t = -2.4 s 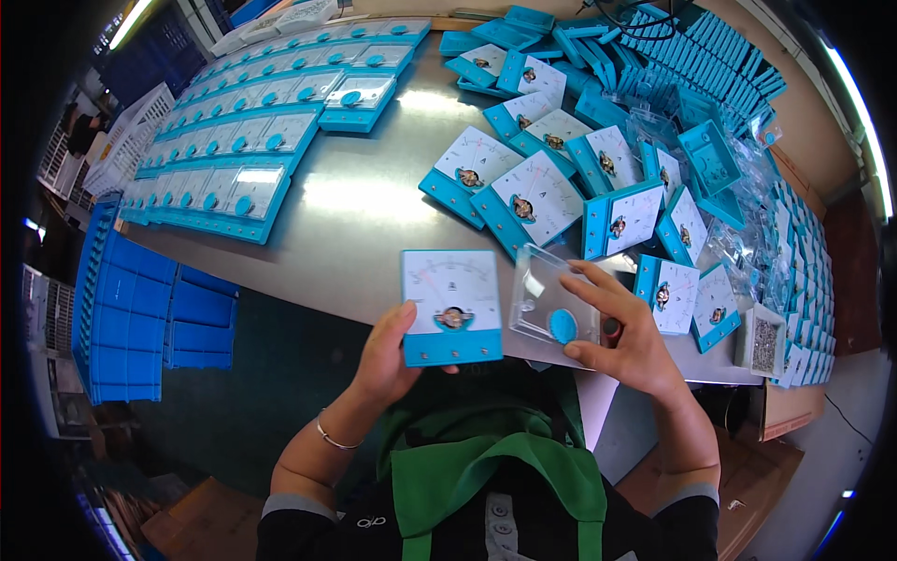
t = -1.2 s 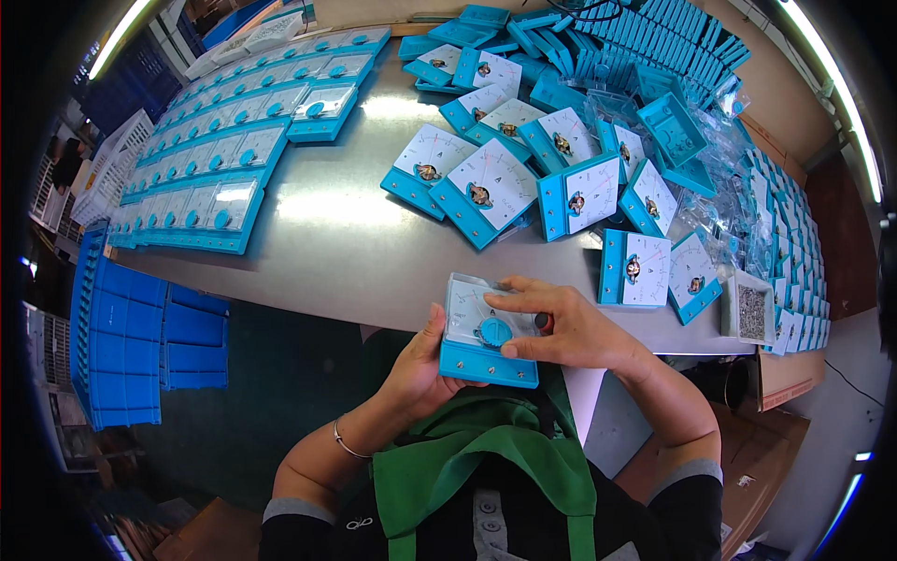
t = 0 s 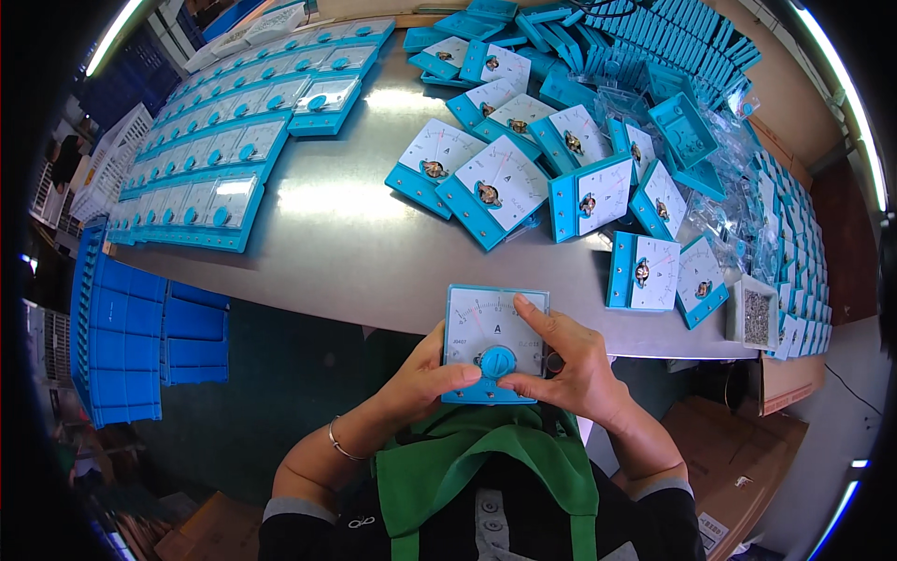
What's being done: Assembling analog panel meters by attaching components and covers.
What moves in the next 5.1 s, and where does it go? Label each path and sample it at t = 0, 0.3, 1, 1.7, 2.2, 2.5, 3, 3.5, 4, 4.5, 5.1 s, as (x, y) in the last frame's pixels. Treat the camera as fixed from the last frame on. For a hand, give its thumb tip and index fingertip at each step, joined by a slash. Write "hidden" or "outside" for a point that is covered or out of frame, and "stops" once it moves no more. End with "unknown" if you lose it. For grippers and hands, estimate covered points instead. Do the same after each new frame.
teal panel meter with white dial: (495, 345) (499, 347) (504, 352) (515, 351) (499, 341) (477, 294) (432, 289) (423, 285) (398, 323) (407, 305) (340, 199)
clear front cover with teal knob: (496, 334) (500, 334) (506, 339) (517, 339) (501, 330) (449, 305) (394, 277) (375, 300) (355, 324) (386, 308) (331, 192)
teal plastic back cover: (684, 130) (684, 130) (684, 130) (684, 130) (684, 130) (684, 130) (685, 128) (549, 294) (514, 290) (448, 318) (359, 206)
small red-handled screwdriver: (552, 362) (554, 360) hidden hidden (569, 372) (593, 330) (607, 303) (618, 281) hidden hidden (513, 326)
left hand: (479, 373)/(489, 317) (482, 371)/(491, 316) (481, 369)/(502, 327) (490, 369)/(507, 327) (475, 368)/(492, 318) (491, 346)/(425, 243) (397, 307)/(404, 220) (367, 285)/(396, 217) (379, 356)/(366, 251) (443, 371)/(408, 248) (362, 227)/(334, 155)
right hand: (509, 382)/(521, 298) (511, 379)/(528, 293) (508, 380)/(504, 359) (507, 393)/(514, 368) (544, 370)/(528, 356) (497, 364)/(518, 349) (676, 154)/(682, 159) (588, 282)/(584, 285) (527, 344)/(538, 272) (471, 387)/(481, 293) (470, 340)/(464, 275)

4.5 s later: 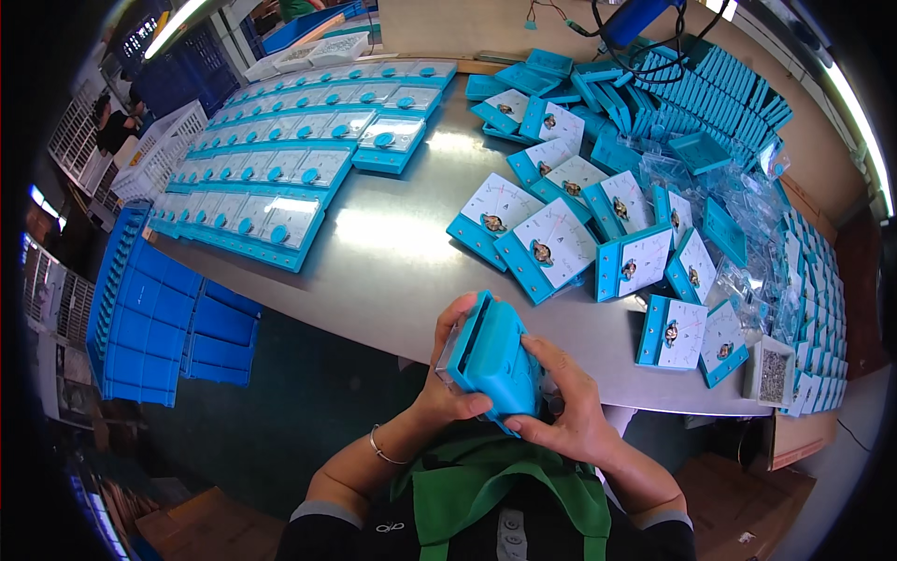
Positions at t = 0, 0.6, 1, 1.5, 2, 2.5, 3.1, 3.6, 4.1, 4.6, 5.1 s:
teal panel meter with white dial: (469, 351) (404, 242) (360, 193) stops
clear front cover with teal knob: (450, 351) (396, 233) (362, 184) stops
teal plastic back cover: (502, 365) (420, 249) (353, 225) stops
teal panel meter with white dial: (547, 248) (547, 248) (547, 248) (516, 311) (531, 363) (533, 379) (350, 272) (430, 306) (463, 325) (527, 369) (529, 373)
clear front cover with teal knob: hidden hidden hidden (563, 260) (563, 260) (563, 260) (548, 273) (547, 345) (561, 351) (532, 345) (534, 351)
small red-handled screwdriver: hidden (555, 376) (568, 381) (595, 364) (582, 380) (571, 389) (597, 378) (612, 372) (602, 376) (584, 357) (583, 362)
left hand: (489, 411)/(467, 296) (420, 267)/(401, 197) (494, 229)/(501, 195) (501, 335)/(504, 301) (526, 384)/(527, 357) (526, 403)/(533, 384) (397, 313)/(397, 286) (435, 336)/(430, 314) (460, 349)/(459, 325) (474, 339)/(517, 345) (474, 341)/(522, 354)
right hand: (510, 427)/(530, 344) (515, 385)/(516, 326) (540, 386)/(538, 343) (569, 363)/(565, 325) (651, 327)/(630, 316) (625, 316)/(604, 303) (556, 305)/(567, 306) (588, 368)/(595, 359) (570, 393)/(578, 339) (548, 386)/(552, 332) (550, 392)/(547, 344)

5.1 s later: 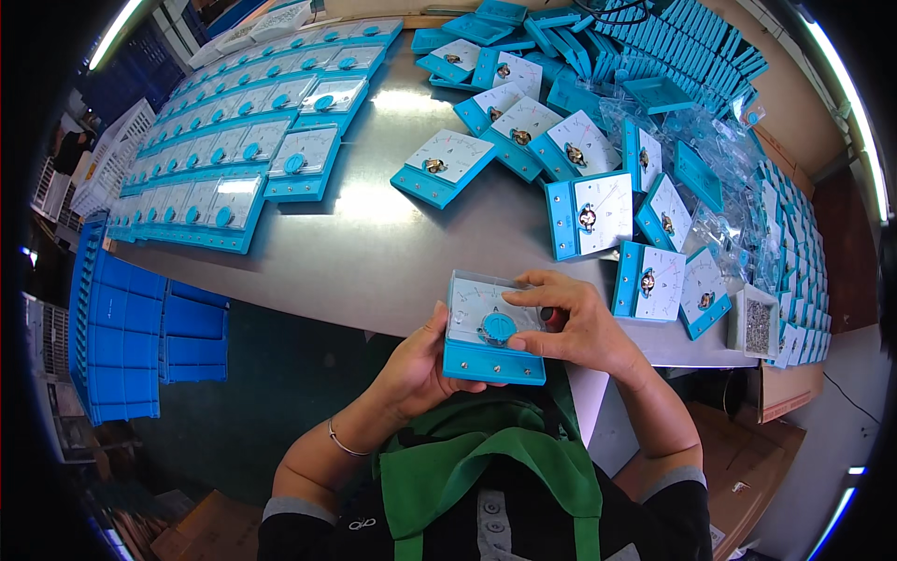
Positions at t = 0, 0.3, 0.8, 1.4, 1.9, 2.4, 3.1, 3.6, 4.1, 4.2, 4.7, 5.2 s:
teal panel meter with white dial: (495, 334) (496, 336) (493, 333) (488, 336) (487, 340) (507, 347) (508, 358) (507, 352) (535, 315) (522, 312) (459, 339) (390, 331)
clear front cover with teal knob: (496, 310) (497, 323) (492, 323) (488, 328) (490, 328) (510, 332) (512, 343) (509, 339) (500, 312) (492, 328) (420, 329) (349, 328)
teal plastic back cover: (698, 175) (698, 175) (698, 175) (698, 175) (698, 175) (698, 175) (698, 175) (698, 175) (698, 175) (698, 175) (696, 175) (489, 284)
small red-handled screwdriver: (552, 318) (554, 338) (573, 352) (559, 349) (560, 355) hidden hidden hidden hidden hidden hidden (546, 361)
left hand: (432, 304)/(485, 313) (462, 339)/(486, 322) (475, 378)/(483, 322) (470, 383)/(487, 330) (472, 378)/(487, 334) (479, 378)/(503, 347) (476, 386)/(505, 354) (473, 381)/(502, 350) (492, 348)/(432, 251) (519, 370)/(458, 248) (445, 369)/(421, 258) (370, 355)/(370, 270)
right hand: (518, 354)/(511, 301) (517, 368)/(513, 311) (534, 361)/(538, 316) (520, 366)/(512, 352) (529, 365)/(523, 361) (510, 375)/(504, 358) (509, 383)/(507, 370) (507, 383)/(504, 368) (541, 377)/(564, 360) (517, 382)/(543, 364) (699, 196)/(701, 189) (532, 370)/(525, 365)

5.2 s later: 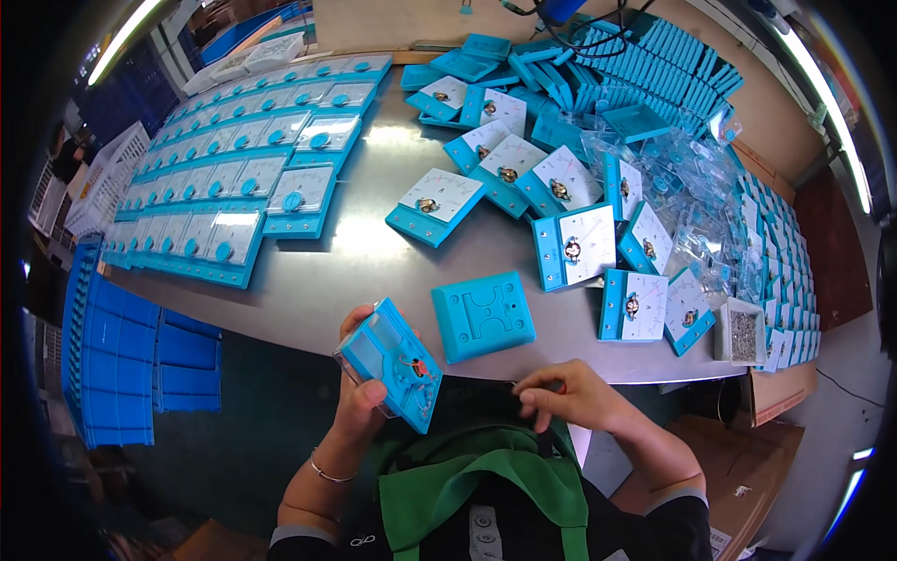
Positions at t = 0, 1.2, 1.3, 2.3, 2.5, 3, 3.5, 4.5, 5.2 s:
teal panel meter with white dial: (394, 365) (427, 358) (421, 356) (280, 251) stops
clear front cover with teal knob: (355, 363) (409, 361) (404, 357) (281, 243) stops
teal plastic back cover: (482, 317) (459, 363) (453, 360) (293, 305) (270, 295) stops
teal panel meter with white dial: (436, 206) (436, 206) (436, 206) (442, 269) (457, 324) (490, 351) (491, 372) (456, 338) (487, 403)
clear front cover with teal knob: hidden hidden hidden hidden hidden hidden hidden (682, 199) (506, 345)
small red-handled screwdriver: (540, 387) (505, 403) (499, 399) (516, 368) (541, 387) (544, 367) (522, 375) hidden (549, 361)
left hand: (376, 388)/(370, 307) (464, 418)/(414, 314) (461, 414)/(407, 310) (334, 271)/(301, 228) (401, 327)/(425, 307) (485, 372)/(487, 354) (488, 385)/(493, 370) (456, 377)/(458, 348) (447, 421)/(475, 404)
right hand: (527, 396)/(519, 392) (464, 430)/(478, 346) (457, 426)/(471, 344) (495, 314)/(471, 288) (521, 355)/(494, 334) (613, 295)/(591, 286) (557, 310)/(547, 299) (676, 200)/(680, 193) (533, 379)/(515, 336)

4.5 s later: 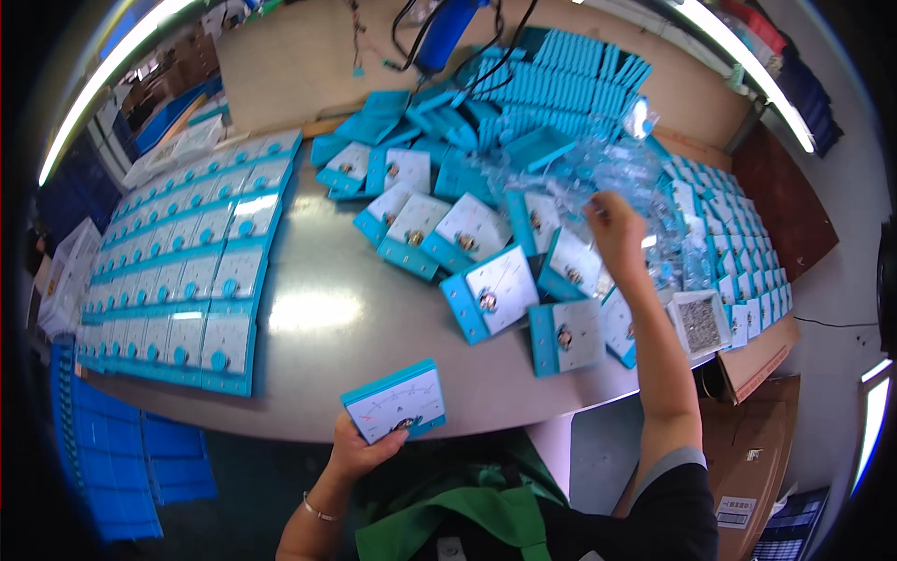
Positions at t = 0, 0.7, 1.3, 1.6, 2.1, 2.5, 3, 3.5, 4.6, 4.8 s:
teal panel meter with white dial: (395, 404) (437, 461) (324, 455) (330, 434) (406, 431) (418, 434) (386, 438) (423, 450) (428, 448) (413, 449)
clear front cover with teal knob: (596, 210) (444, 401) (413, 375) (407, 357) (411, 405) (420, 411) (400, 419) (438, 427) (442, 427) (429, 432)
small red-handled screwdriver: hidden (489, 407) (462, 392) (463, 368) (460, 403) (470, 408) (501, 393) hidden hidden (519, 417)
left hand: (403, 440)/(399, 413) (411, 478)/(431, 459) (343, 480)/(338, 454) (315, 441)/(334, 424) (361, 416)/(413, 411) (365, 417)/(423, 415) (396, 461)/(409, 428) (417, 476)/(434, 439) (422, 476)/(438, 442) (419, 477)/(412, 417)
right hand: (589, 214)/(592, 205) (478, 426)/(449, 391) (438, 413)/(426, 365) (432, 406)/(420, 357) (440, 439)/(418, 394) (448, 445)/(423, 403) (459, 419)/(450, 387) (454, 451)/(441, 439) (457, 455)/(449, 450) (479, 427)/(466, 401)

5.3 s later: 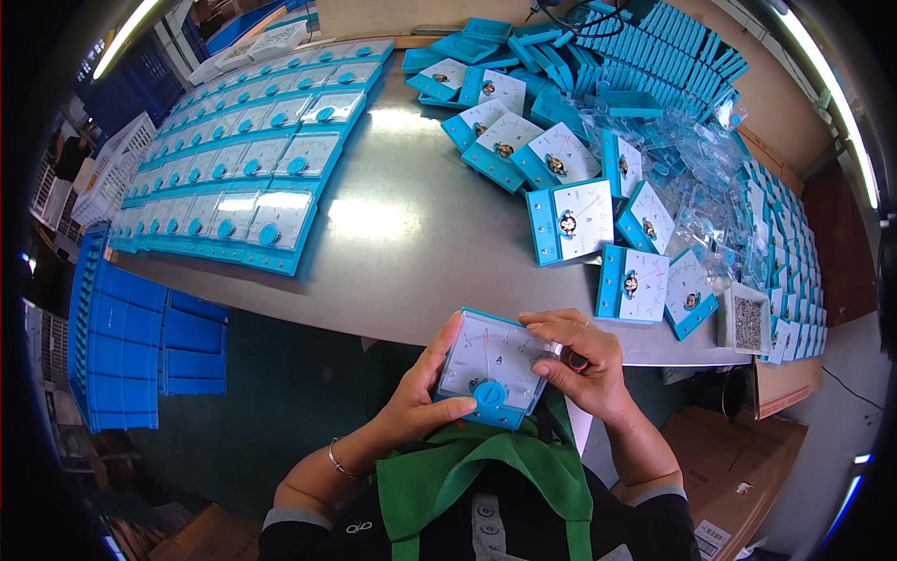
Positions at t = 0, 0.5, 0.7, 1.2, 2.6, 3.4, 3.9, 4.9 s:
teal panel meter with white dial: (493, 369) (507, 395) (503, 395) (481, 350) (379, 321) (405, 318) (425, 290) (397, 237)
clear front cover with teal knob: (495, 363) (513, 394) (511, 397) (483, 342) (340, 320) (387, 319) (411, 292) (399, 228)
teal plastic back cover: hidden hidden hidden hidden (469, 261) (439, 325) (443, 278) (404, 285)
small red-handled screwdriver: (576, 360) (549, 331) (539, 334) hidden (490, 206) (494, 354) hidden hidden
left hand: (475, 408)/(457, 318) (484, 429)/(479, 343) (481, 430)/(481, 347) (458, 386)/(434, 298) (363, 366)/(350, 260) (425, 383)/(395, 274) (446, 338)/(426, 261) (412, 301)/(415, 241)
right hand: (537, 368)/(534, 332) (524, 362)/(511, 350) (519, 361)/(514, 356) (533, 391)/(514, 374) (470, 215)/(470, 205) (451, 388)/(457, 285) (447, 316)/(447, 255) (428, 83)/(434, 72)

